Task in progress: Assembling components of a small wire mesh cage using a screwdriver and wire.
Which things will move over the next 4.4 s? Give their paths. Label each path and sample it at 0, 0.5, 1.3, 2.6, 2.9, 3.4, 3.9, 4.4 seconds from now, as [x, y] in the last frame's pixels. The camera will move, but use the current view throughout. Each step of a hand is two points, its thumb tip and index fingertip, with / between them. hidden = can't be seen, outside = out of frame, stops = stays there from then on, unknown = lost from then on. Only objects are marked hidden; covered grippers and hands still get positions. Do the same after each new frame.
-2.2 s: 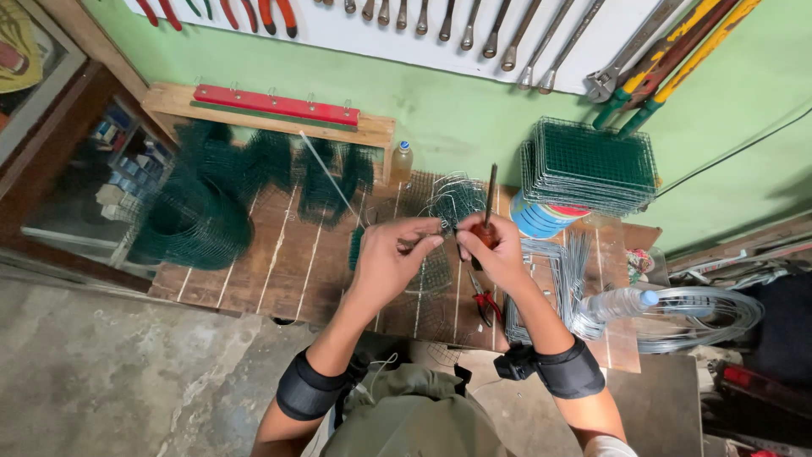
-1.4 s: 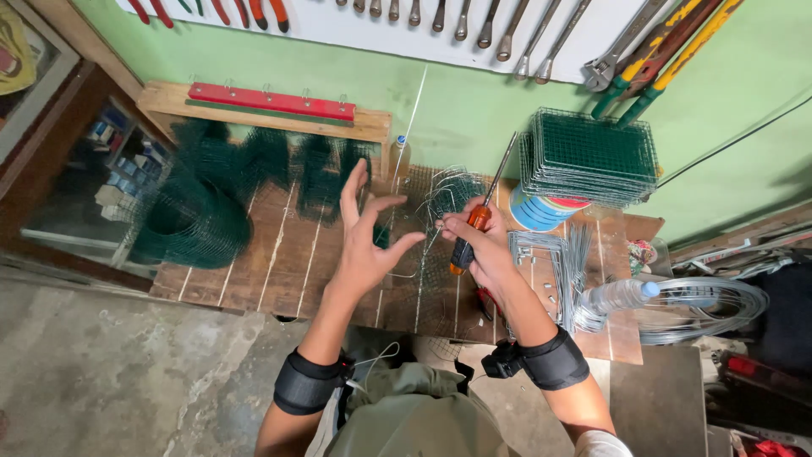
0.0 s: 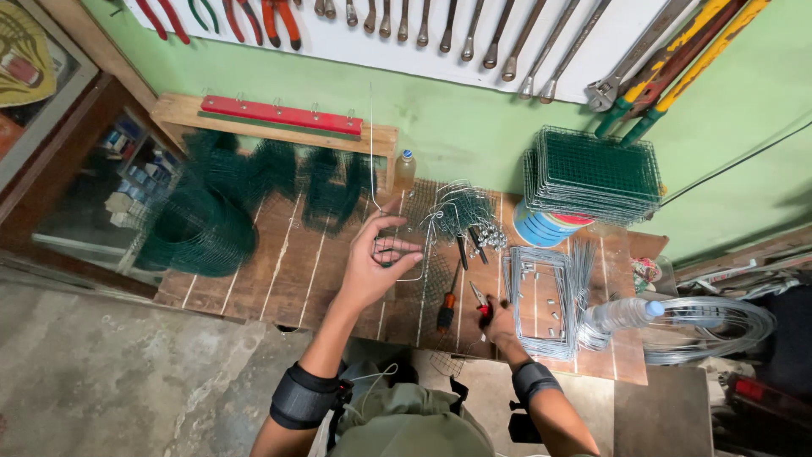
red-handled pliers: [483, 308] [486, 281] [465, 251] [468, 259] [465, 261] [458, 254] [486, 274] [485, 306]
bent wire frame with mesh panel: [397, 241] [395, 242] [407, 247] [408, 262] [407, 263] [406, 255] [402, 245] [373, 234]
left hand: [415, 255]/[403, 221] [414, 253]/[401, 215] [425, 259]/[418, 221] [423, 274]/[418, 229] [423, 276]/[418, 232] [420, 271]/[418, 229] [415, 259]/[397, 209] [371, 223]/[362, 191]
right hand: [480, 315]/[489, 295] [490, 286]/[495, 280] [465, 263]/[460, 228] [451, 271]/[459, 256] [450, 269]/[455, 261] [443, 268]/[443, 257] [481, 283]/[477, 270] [474, 316]/[493, 295]

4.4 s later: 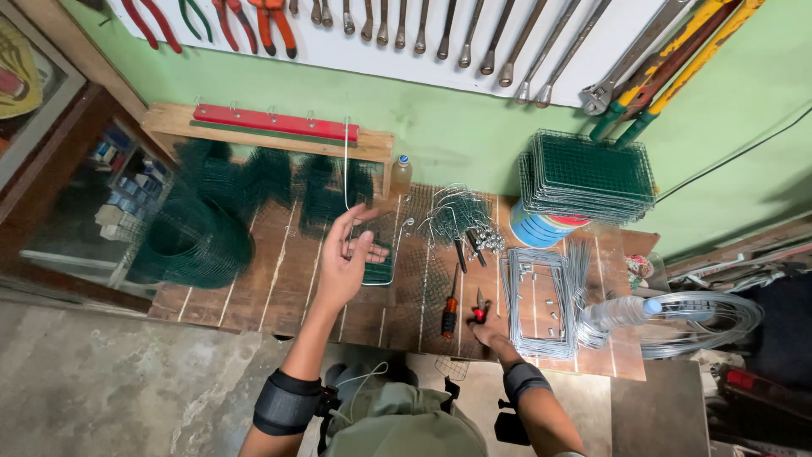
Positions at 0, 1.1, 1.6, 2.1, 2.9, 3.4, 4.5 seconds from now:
orange and black handled screwdriver: [452, 298] [454, 284] [285, 208] [228, 198] [197, 195] [186, 199] [127, 210]
red-handled pliers: [480, 311] hidden [443, 311] stops
bent wire frame with mesh panel: [370, 246] [310, 234] [303, 233] [291, 239] [278, 243] [280, 243] [264, 246]
left hand: [369, 235]/[358, 203] [299, 215]/[282, 181] [292, 219]/[280, 181] [281, 225]/[274, 188] [272, 229]/[264, 190] [269, 217]/[268, 188] [250, 212]/[254, 200]
right hand: [468, 321]/[487, 299] [468, 302]/[474, 294] [388, 247]/[384, 210] [357, 236]/[347, 205] [339, 228]/[332, 203] [333, 229]/[322, 206] [303, 242]/[290, 215]

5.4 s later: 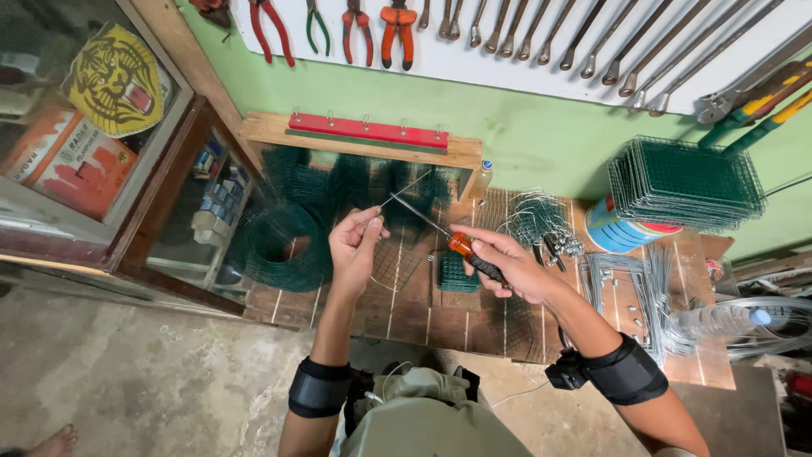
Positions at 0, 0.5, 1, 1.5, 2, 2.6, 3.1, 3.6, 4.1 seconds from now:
orange and black handled screwdriver: [454, 239] [453, 242] [453, 248] [455, 250] [456, 254] [449, 252] [469, 239] [458, 199] [456, 184]
bent wire frame with mesh panel: [392, 259] [393, 262] [392, 265] [394, 267] [393, 279] [382, 279] [376, 268] [392, 259] [380, 238]
left hand: [379, 222]/[381, 210] [382, 225]/[384, 213] [380, 225]/[383, 213] [384, 228]/[387, 216] [387, 233]/[389, 224] [386, 227]/[390, 221] [391, 235]/[400, 230] [387, 223]/[399, 222] [422, 234]/[421, 222]
right hand: [475, 243]/[453, 227] [467, 256]/[450, 232] [472, 259]/[452, 236] [475, 259]/[454, 239] [468, 270]/[455, 245] [488, 286]/[442, 247] [466, 263]/[472, 252] [441, 231]/[444, 213] [432, 216]/[440, 202]

